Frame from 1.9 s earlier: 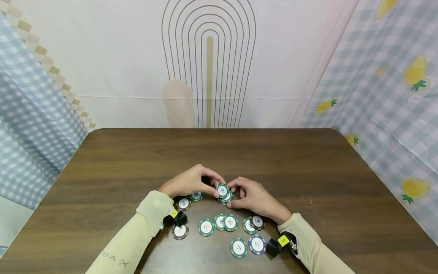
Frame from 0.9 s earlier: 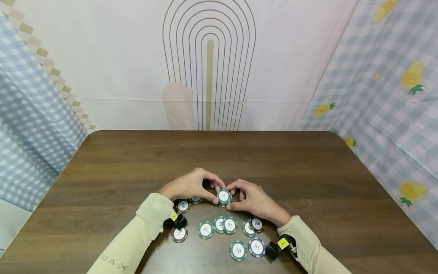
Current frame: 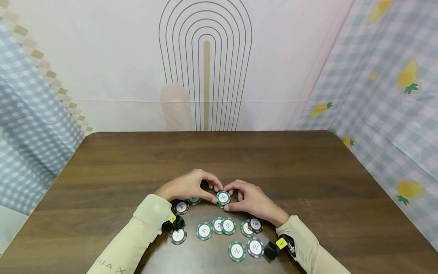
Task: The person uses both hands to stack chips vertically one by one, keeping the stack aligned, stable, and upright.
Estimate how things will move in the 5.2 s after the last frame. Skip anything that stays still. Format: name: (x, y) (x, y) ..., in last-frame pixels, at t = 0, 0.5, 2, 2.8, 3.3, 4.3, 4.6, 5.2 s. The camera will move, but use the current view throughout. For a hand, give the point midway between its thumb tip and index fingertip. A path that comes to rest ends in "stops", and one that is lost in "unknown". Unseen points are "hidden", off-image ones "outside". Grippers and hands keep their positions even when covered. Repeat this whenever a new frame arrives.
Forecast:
left hand: (222, 196) (221, 193) (203, 187) (200, 193) (199, 197) stops

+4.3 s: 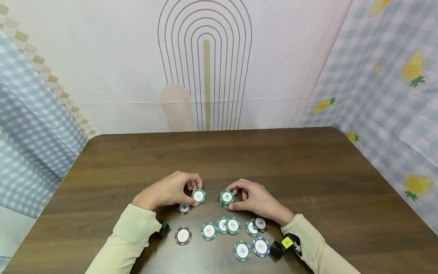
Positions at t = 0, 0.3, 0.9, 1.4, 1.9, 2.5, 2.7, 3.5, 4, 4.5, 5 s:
green 20 poker chip: (198, 196) (200, 196) (198, 196) (200, 197) (201, 192) (202, 189) (202, 188) (210, 189) (215, 192) (219, 193) (221, 194)
left hand: (202, 197) (203, 196) (200, 197) (201, 198) (205, 194) (204, 191) (205, 190) (214, 190) (219, 193) (221, 194) (224, 195)

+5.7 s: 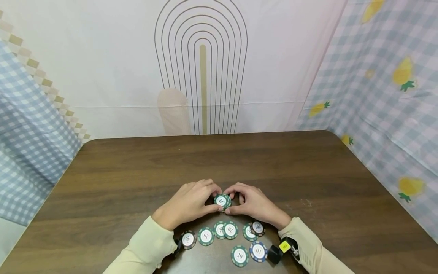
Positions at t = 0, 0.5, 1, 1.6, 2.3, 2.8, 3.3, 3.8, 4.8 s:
left hand: (223, 201) (225, 201) (225, 201) (217, 197) (209, 198) (204, 201) (198, 205) (193, 209) (183, 212)

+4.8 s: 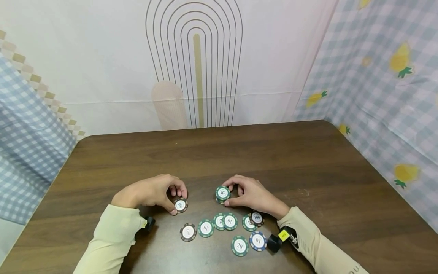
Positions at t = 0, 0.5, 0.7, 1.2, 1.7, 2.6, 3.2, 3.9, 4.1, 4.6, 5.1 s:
brown 100 poker chip: (180, 205) (180, 205) (184, 204) (185, 203) (188, 197) (193, 192) (197, 189) (200, 183) (201, 180) (207, 183) (213, 186)
left hand: (182, 206) (182, 206) (185, 206) (185, 206) (188, 200) (194, 194) (199, 191) (202, 186) (203, 183) (210, 185) (216, 188)

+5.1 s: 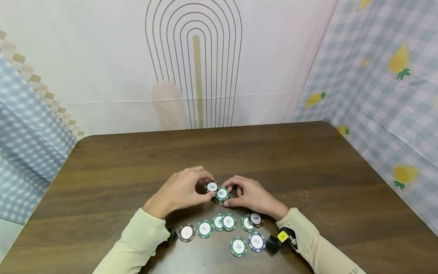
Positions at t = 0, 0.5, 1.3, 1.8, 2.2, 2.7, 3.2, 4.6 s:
brown 100 poker chip: (212, 186) (216, 193) (220, 193) stops
left hand: (215, 188) (218, 193) (223, 193) (225, 193) (223, 194) (218, 190) (208, 203) (190, 233)

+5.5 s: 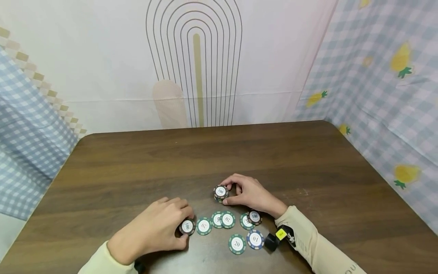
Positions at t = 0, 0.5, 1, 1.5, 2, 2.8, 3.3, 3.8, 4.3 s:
brown 100 poker chip: (187, 226) (189, 224) (187, 224) (189, 216) (192, 211) (199, 204) (204, 200) (208, 196) (211, 196)
left hand: (190, 228) (191, 226) (190, 226) (191, 218) (193, 214) (201, 205) (206, 202) (209, 199) (213, 197)

